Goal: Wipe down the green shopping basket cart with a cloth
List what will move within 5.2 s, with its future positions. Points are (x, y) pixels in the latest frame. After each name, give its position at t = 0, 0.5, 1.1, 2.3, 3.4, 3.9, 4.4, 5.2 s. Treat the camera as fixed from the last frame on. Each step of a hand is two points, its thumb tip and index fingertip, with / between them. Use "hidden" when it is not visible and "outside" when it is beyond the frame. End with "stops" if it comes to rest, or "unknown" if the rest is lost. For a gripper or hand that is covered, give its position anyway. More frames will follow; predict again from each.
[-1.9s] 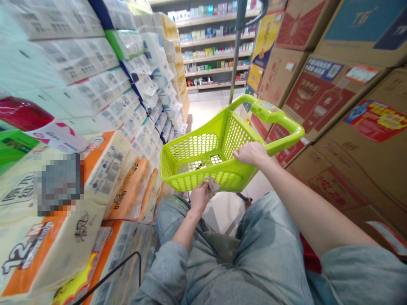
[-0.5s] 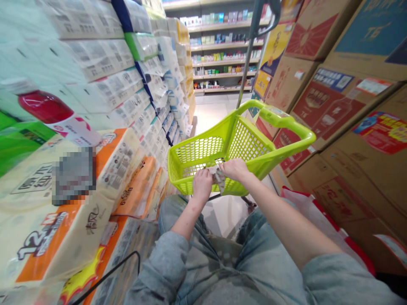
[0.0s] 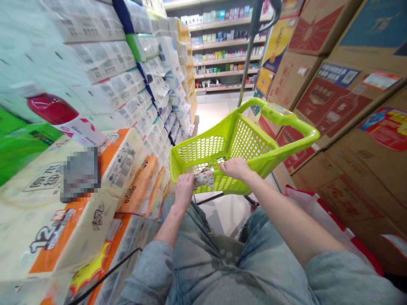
green shopping basket cart: (230, 156) (232, 156) (235, 154) (246, 146) (253, 149) stops
patterned cleaning cloth: (203, 179) (210, 179) (207, 180) (227, 174) (218, 192) (217, 194) (217, 189) (209, 187)
left hand: (193, 181)/(194, 178) (202, 179)/(203, 178) (197, 182)/(198, 179) (219, 181)/(225, 172) (218, 188)/(218, 188) (219, 189)/(218, 190) (217, 185)/(216, 182) (207, 176)/(207, 174)
right hand: (219, 163)/(227, 168) (225, 163)/(230, 166) (227, 163)/(234, 167) (230, 160)/(238, 165) (240, 161)/(246, 166) stops

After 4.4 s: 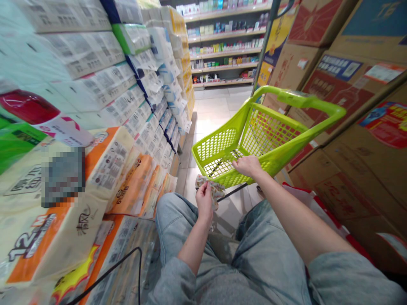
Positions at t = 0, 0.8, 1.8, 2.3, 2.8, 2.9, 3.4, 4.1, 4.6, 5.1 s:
patterned cleaning cloth: (211, 189) (204, 187) (205, 179) (204, 179) (210, 180) (208, 177) (201, 171) (212, 171) stops
left hand: (211, 185)/(210, 182) (202, 176)/(201, 174) (208, 174)/(201, 172) (206, 175)/(198, 168) (211, 176)/(204, 169) (208, 173)/(202, 166) (204, 166)/(199, 160) (214, 167)/(209, 160) (213, 166)/(204, 157) (215, 167)/(203, 159)
right hand: (234, 161)/(240, 166) (234, 162)/(240, 167) (235, 163)/(241, 167) (230, 160)/(237, 167) (223, 167)/(229, 172) (223, 168)/(229, 173) (226, 170)/(231, 175) (239, 165)/(242, 170) (237, 163)/(240, 168) (241, 160)/(244, 163)

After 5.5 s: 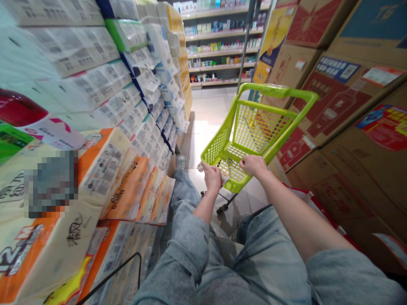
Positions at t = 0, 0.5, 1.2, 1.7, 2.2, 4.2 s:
patterned cleaning cloth: (215, 174) (231, 188) (213, 179) (216, 183) hidden (201, 168)
left hand: (215, 168)/(202, 161) (226, 181)/(215, 173) (212, 174)/(209, 168) (221, 183)/(217, 181) unknown
right hand: (242, 161)/(245, 164) (228, 168)/(234, 175) (220, 179)/(230, 180) (221, 179)/(230, 182) (223, 179)/(232, 182) (228, 182)/(236, 187)

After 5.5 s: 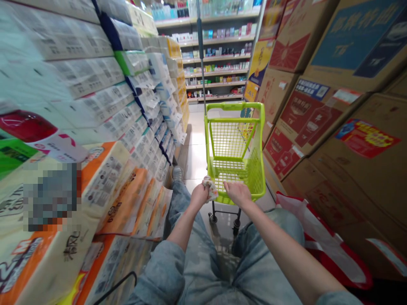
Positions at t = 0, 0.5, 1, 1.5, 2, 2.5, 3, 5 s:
green shopping basket cart: (234, 157) (226, 157) (226, 157) (227, 157) (226, 158) (220, 163) stops
patterned cleaning cloth: (210, 187) (205, 176) (208, 188) (208, 173) (208, 181) (204, 189) (197, 177) (197, 181)
left hand: (208, 183)/(208, 188) (204, 172)/(202, 173) (208, 188)/(205, 187) (208, 173)/(205, 172) (211, 185)/(207, 184) (207, 192)/(203, 193) (197, 177)/(195, 179) (197, 183)/(193, 181)
right hand: (225, 182)/(229, 190) (219, 188)/(224, 195) (221, 188)/(226, 195) (222, 189)/(227, 196) (225, 190)/(230, 197) (222, 195)/(227, 202) (213, 196)/(219, 203) (216, 200)/(220, 208)

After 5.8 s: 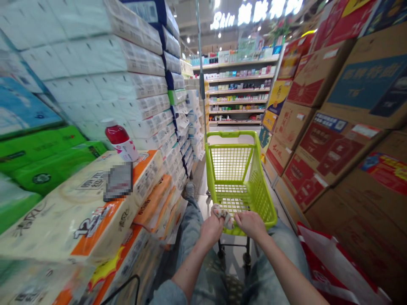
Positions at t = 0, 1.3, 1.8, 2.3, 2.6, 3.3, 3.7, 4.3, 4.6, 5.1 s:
patterned cleaning cloth: hidden (221, 213) (223, 225) (225, 232) (223, 232) (215, 209) (214, 203) (217, 191) (219, 186) (231, 204)
right hand: (236, 213)/(239, 221) (231, 207)/(236, 217) (232, 211)/(238, 220) (233, 217)/(240, 227) (234, 218)/(241, 228) (234, 224)/(240, 234) (234, 224)/(240, 235) (237, 222)/(241, 232) (238, 220)/(241, 230) (245, 216)/(248, 225)

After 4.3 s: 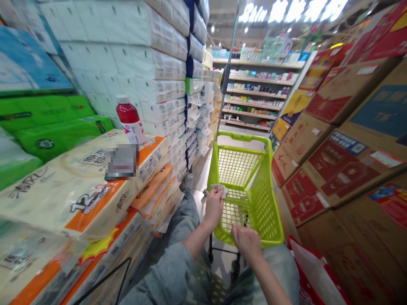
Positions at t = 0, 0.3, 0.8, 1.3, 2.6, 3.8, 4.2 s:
patterned cleaning cloth: (219, 191) (221, 186) (231, 206) (222, 177) (225, 193) (229, 189) (231, 196)
left hand: (221, 197)/(225, 191) (223, 190)/(227, 188) (233, 210)/(237, 207) (226, 181)/(226, 180) (226, 193)/(226, 193) (229, 191)/(230, 189) (231, 197)/(231, 196)
right hand: (234, 225)/(235, 235) (235, 223)/(236, 233) (242, 220)/(243, 230) (239, 218)/(240, 228) (221, 217)/(221, 215) (223, 220)/(223, 216) (224, 221)/(225, 219)

